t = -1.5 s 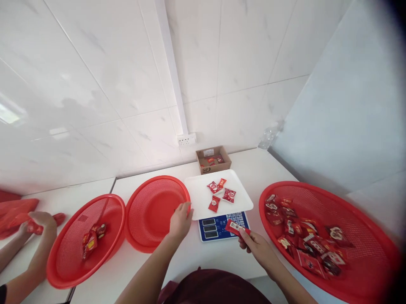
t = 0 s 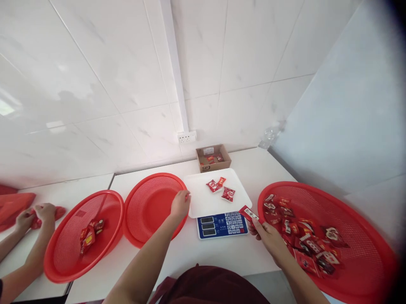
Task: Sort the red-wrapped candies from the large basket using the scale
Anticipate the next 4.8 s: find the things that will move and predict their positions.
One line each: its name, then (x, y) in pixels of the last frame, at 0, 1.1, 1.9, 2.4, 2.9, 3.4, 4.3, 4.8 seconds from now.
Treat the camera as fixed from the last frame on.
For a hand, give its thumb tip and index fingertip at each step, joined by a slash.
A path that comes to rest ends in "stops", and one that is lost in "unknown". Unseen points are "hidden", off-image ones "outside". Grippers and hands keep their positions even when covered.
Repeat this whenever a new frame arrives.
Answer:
red candy with white label: (249, 215) (245, 216) (260, 227) (245, 218) (246, 221) (258, 231) (243, 220) (226, 223)
small red candy: (188, 195) (179, 211) stops
red and white patterned candy: (213, 186) (172, 196) (148, 213) stops
small orange-red candy: (221, 181) (221, 181) (218, 175) (172, 186) (171, 192) stops
red and white patterned candy: (228, 194) (228, 194) (228, 194) (228, 194) (228, 194) (228, 192) (152, 197) (152, 197)
left hand: (189, 197)/(192, 195) (176, 193)/(176, 193) (220, 185)/(224, 184) (178, 189)/(174, 185) (198, 196)/(199, 190) (227, 201)/(232, 200) (182, 223)/(179, 212) (229, 226)/(226, 224)
right hand: (252, 217)/(249, 227) (247, 217)/(245, 228) (262, 229)/(257, 240) (247, 220)/(244, 230) (247, 223)/(245, 234) (261, 234)/(256, 244) (244, 223)/(242, 233) (231, 230)/(233, 241)

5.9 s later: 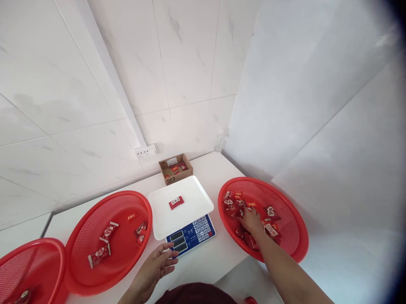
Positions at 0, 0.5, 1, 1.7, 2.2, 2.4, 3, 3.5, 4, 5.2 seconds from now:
large red candy packet: hidden (256, 213) (191, 246) (175, 218) (172, 213) stops
red candy with white label: hidden (256, 208) (206, 240) (207, 230) (206, 232) (207, 233) (191, 260) (191, 252) (189, 205) (189, 205)
small orange-red candy: hidden hidden hidden (212, 248) (211, 252) (213, 253) (202, 262) (203, 251) (198, 231) (188, 260)
left hand: (173, 247)/(174, 246) (180, 244)/(182, 243) (189, 244)/(191, 237) (170, 221)/(167, 218) (181, 232)/(178, 215) (180, 229)/(178, 214) (191, 265)/(185, 266) (186, 252)/(183, 259) (185, 258)/(184, 257) (188, 261)/(182, 273)
right hand: (239, 217)/(243, 207) (250, 205)/(251, 207) (200, 241)/(194, 233) (202, 235)/(200, 231) (201, 237)/(198, 234) (202, 238)/(200, 235) (191, 268)/(191, 277) (191, 255)/(197, 263) (188, 232)/(188, 227) (186, 256)/(192, 267)

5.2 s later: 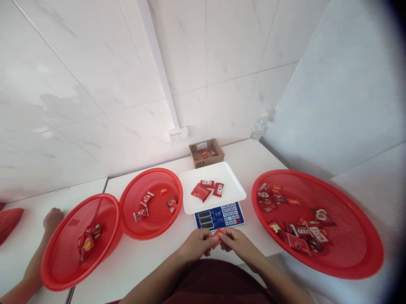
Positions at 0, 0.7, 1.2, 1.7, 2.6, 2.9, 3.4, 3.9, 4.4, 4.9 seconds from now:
small orange-red candy: (217, 236) (215, 199) stops
red candy with white figure: hidden hidden hidden hidden hidden (293, 198) (232, 246) (221, 188) (217, 194) (217, 194)
dark red candy packet: hidden hidden hidden hidden hidden (288, 204) (215, 232) (198, 227) (198, 233) (212, 239)
left hand: (219, 236)/(212, 244) (207, 226)/(205, 232) (200, 225)/(199, 231) (207, 231)/(203, 235) (210, 232)/(207, 234) (215, 232)/(211, 234) (224, 231)/(222, 231) (200, 224)/(202, 226) (201, 235)/(200, 237) (218, 244)/(217, 245)
right hand: (217, 231)/(222, 242) (218, 206)/(216, 209) (265, 207)/(262, 204) (267, 206)/(272, 196) unknown

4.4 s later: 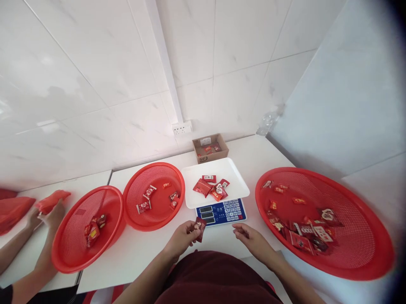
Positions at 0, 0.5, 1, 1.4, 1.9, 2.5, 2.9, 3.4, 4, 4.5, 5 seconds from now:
dark red candy packet: (199, 228) (213, 234) (219, 237) (219, 241) (219, 243) (219, 242) (217, 243) (217, 242) stops
left hand: (203, 230)/(202, 232) (219, 239)/(218, 240) (221, 241)/(219, 240) (221, 243)/(217, 243) (220, 242)/(216, 248) (218, 236)/(216, 247) (216, 234)/(213, 246) (218, 233)/(213, 243) (218, 231)/(215, 242) stops
right hand: (234, 230)/(231, 227) (219, 234)/(218, 238) (218, 235)/(214, 249) (218, 238)/(216, 252) (219, 236)/(215, 252) (219, 234)/(216, 250) (219, 235)/(213, 249) (218, 233)/(211, 247) stops

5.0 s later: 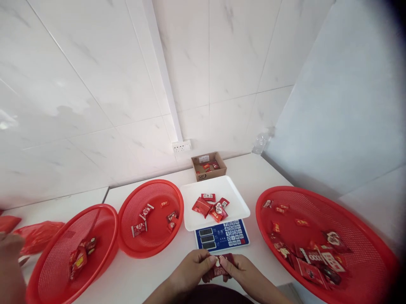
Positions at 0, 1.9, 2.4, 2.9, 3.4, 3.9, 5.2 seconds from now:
dark red candy packet: (218, 267) (217, 265) (216, 267) (221, 280) (206, 266) (171, 272) (219, 263)
left hand: (218, 256)/(218, 269) (216, 257)/(213, 268) (217, 253)/(214, 266) (220, 267)/(216, 280) (204, 254)/(200, 262) (168, 260)/(166, 263) (219, 248)/(213, 247)
right hand: (219, 256)/(210, 275) (215, 256)/(208, 272) (217, 255)/(206, 271) (223, 268)/(212, 290) (225, 230)/(224, 230) (203, 215)/(204, 204) (298, 267)/(295, 244)

